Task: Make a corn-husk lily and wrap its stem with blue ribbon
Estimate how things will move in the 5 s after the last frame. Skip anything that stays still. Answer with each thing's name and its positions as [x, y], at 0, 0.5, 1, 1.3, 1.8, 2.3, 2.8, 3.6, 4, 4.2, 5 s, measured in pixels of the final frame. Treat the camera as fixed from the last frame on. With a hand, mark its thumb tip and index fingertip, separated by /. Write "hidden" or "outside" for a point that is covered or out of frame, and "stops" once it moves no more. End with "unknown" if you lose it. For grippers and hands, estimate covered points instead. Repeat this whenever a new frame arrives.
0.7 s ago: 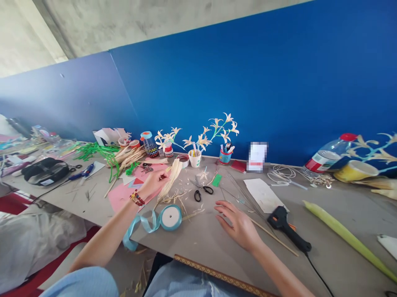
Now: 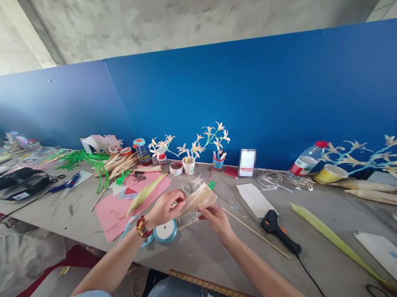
dried corn husk: [197, 200] [200, 199] [200, 207] [203, 209] [202, 206] [205, 205] [202, 221] [199, 220] [198, 223] stops
left hand: [184, 202]/[185, 205] [189, 196]/[185, 199] [204, 202]/[205, 198] [200, 197]/[203, 196] [208, 205]/[208, 204] [206, 203]/[206, 200] [210, 212]/[215, 229] [206, 204]/[205, 199] [207, 206]/[207, 206] [206, 206]/[206, 207] [207, 213]/[206, 211]
right hand: [199, 207]/[197, 208] [212, 202]/[211, 209] [207, 206]/[210, 215] [212, 203]/[213, 213] [211, 206]/[212, 214] [214, 207]/[214, 213] [209, 211]/[206, 210] [208, 210]/[209, 213] [207, 213]/[209, 218] [208, 211]/[212, 219] [210, 215]/[212, 219]

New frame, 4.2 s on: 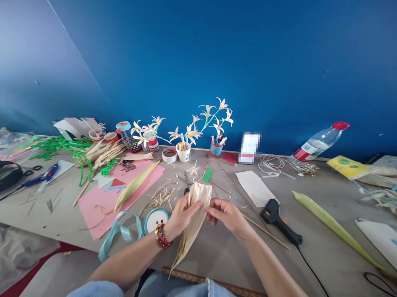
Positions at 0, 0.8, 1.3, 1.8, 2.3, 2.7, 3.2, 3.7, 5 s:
dried corn husk: [194, 223] [195, 223] [197, 226] [181, 201] [166, 179] stops
narrow corn husk strip: hidden hidden hidden [238, 195] [215, 211] [224, 219] [220, 206] [231, 210] [236, 206]
wooden stick: [258, 226] [258, 226] [258, 226] [258, 226] [258, 226] [258, 226] [258, 226] [258, 226] [246, 212]
left hand: [203, 201]/[202, 201] [204, 208]/[202, 206] [204, 209]/[203, 207] unknown
right hand: [205, 207]/[209, 215] [207, 210]/[209, 215] [210, 210]/[213, 215] [243, 186]/[247, 193] [222, 195]/[219, 201] [223, 219]/[219, 218] [224, 237]/[225, 237] [221, 231]/[221, 230] [247, 218]/[244, 215]

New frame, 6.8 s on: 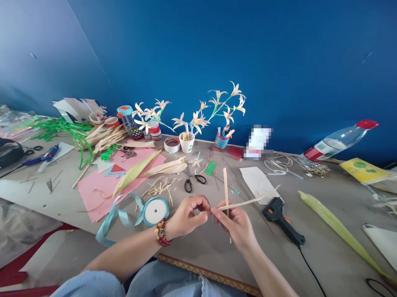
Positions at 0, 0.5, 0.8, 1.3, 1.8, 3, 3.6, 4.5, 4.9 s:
narrow corn husk strip: [241, 204] [237, 205] [238, 204] [237, 205] [240, 206] [236, 192] [235, 193] [218, 199] [229, 211]
wooden stick: [228, 205] [230, 205] [230, 206] [226, 206] [230, 207] [215, 211] [215, 212] [220, 221] [233, 224]
left hand: [206, 214]/[208, 216] [209, 215]/[206, 218] [209, 209]/[208, 210] [210, 213]/[208, 215] [207, 216]/[204, 216] [212, 208]/[208, 210] [212, 210]/[210, 212] [213, 215]/[207, 218] [209, 210]/[204, 212]
right hand: [213, 208]/[217, 216] [217, 207]/[223, 217] [217, 208]/[221, 215] [214, 210]/[217, 215] [219, 208]/[222, 213] [214, 209]/[213, 224] [212, 209]/[213, 228] [224, 219]/[229, 238] [235, 218]/[243, 241]

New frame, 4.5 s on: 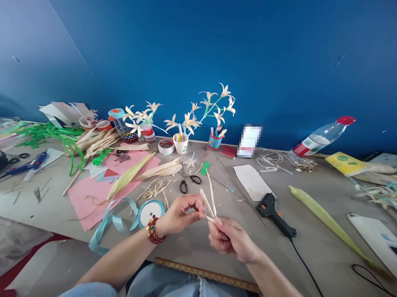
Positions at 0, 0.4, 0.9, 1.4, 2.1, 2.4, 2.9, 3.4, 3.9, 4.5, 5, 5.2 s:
narrow corn husk strip: [212, 198] [223, 209] [230, 190] [210, 213] [263, 226] [217, 180] [274, 211] [251, 246] [223, 202] [235, 224] [243, 194] [242, 196]
wooden stick: [215, 219] [227, 222] [207, 217] [216, 222] [339, 246] [262, 221] [238, 212] [210, 212] [208, 217] [244, 230] [267, 221] [212, 221]
left hand: [207, 214]/[202, 217] [204, 210]/[199, 212] [205, 213]/[202, 215] [204, 217]/[201, 218] [202, 206]/[196, 209] [201, 205]/[198, 207] [207, 226]/[207, 215] [204, 212]/[204, 219] [204, 217]/[203, 221] [206, 215]/[200, 221] [203, 208]/[198, 214] [205, 212]/[201, 218]
right hand: [217, 217]/[224, 236] [228, 216]/[237, 238] [206, 214]/[212, 234] [218, 219]/[225, 242] [337, 241]/[335, 275] [257, 217]/[256, 231] [222, 209]/[222, 212] [208, 215]/[205, 224] [209, 211]/[215, 235] [243, 221]/[254, 251] [266, 214]/[254, 214] [213, 223]/[208, 228]

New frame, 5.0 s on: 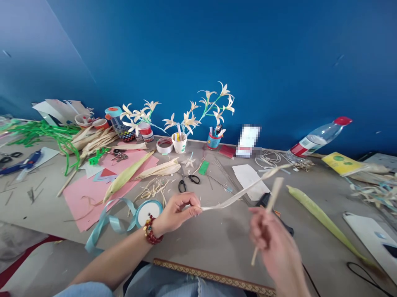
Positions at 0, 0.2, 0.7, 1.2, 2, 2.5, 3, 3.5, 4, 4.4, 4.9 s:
narrow corn husk strip: [242, 193] [241, 195] [210, 198] [208, 212] [245, 234] [241, 199] [214, 197] [210, 200] [212, 221] [211, 200] [210, 221]
wooden stick: [266, 219] [211, 221] [206, 220] [210, 226] [267, 247] [222, 223] [208, 219] [206, 224] [217, 234] [207, 224] [214, 233]
left hand: [202, 207]/[197, 214] [204, 211]/[200, 217] [205, 218]/[204, 222] [204, 222]/[200, 227] [205, 218]/[200, 222] [204, 212]/[202, 217] [206, 216]/[206, 221] [204, 220]/[203, 223] stops
right hand: [265, 212]/[253, 213] [212, 223]/[207, 227] [208, 216]/[213, 236] [211, 222]/[218, 244] [268, 240]/[277, 269] [226, 222]/[221, 231] [210, 217]/[211, 234] [208, 219]/[214, 242] [218, 225]/[226, 249] [208, 221]/[215, 242] [216, 226]/[227, 250]

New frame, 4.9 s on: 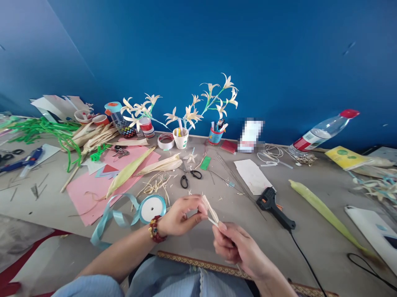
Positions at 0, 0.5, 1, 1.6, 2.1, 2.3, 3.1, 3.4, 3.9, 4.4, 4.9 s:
narrow corn husk strip: [213, 216] [236, 227] [249, 217] [211, 194] [216, 184] [209, 191] [179, 176] [171, 171] [172, 173] [177, 173] [177, 175]
wooden stick: [220, 227] [250, 234] [301, 231] [239, 211] [266, 220] stops
black-handled scissors: [187, 175] [187, 175] [187, 175] [187, 175] [187, 175] [187, 175] [187, 175] [188, 178] [213, 180] [203, 195] [215, 192]
left hand: [207, 215]/[205, 220] [208, 212]/[203, 216] [208, 207]/[203, 213] [202, 203]/[200, 202] [206, 209]/[206, 208] [204, 208]/[204, 203] [183, 190]/[181, 191] [177, 182]/[174, 184] [176, 179]/[175, 184] [181, 178]/[179, 184] [185, 179]/[185, 183]
right hand: [220, 220]/[231, 244] [251, 229]/[259, 255] [301, 217]/[297, 246] [241, 211]/[236, 208] [212, 206]/[211, 210] [209, 205]/[209, 213] [202, 184]/[201, 179] [198, 179]/[196, 178] [219, 178]/[213, 185] [214, 200]/[202, 202] [215, 201]/[207, 200]

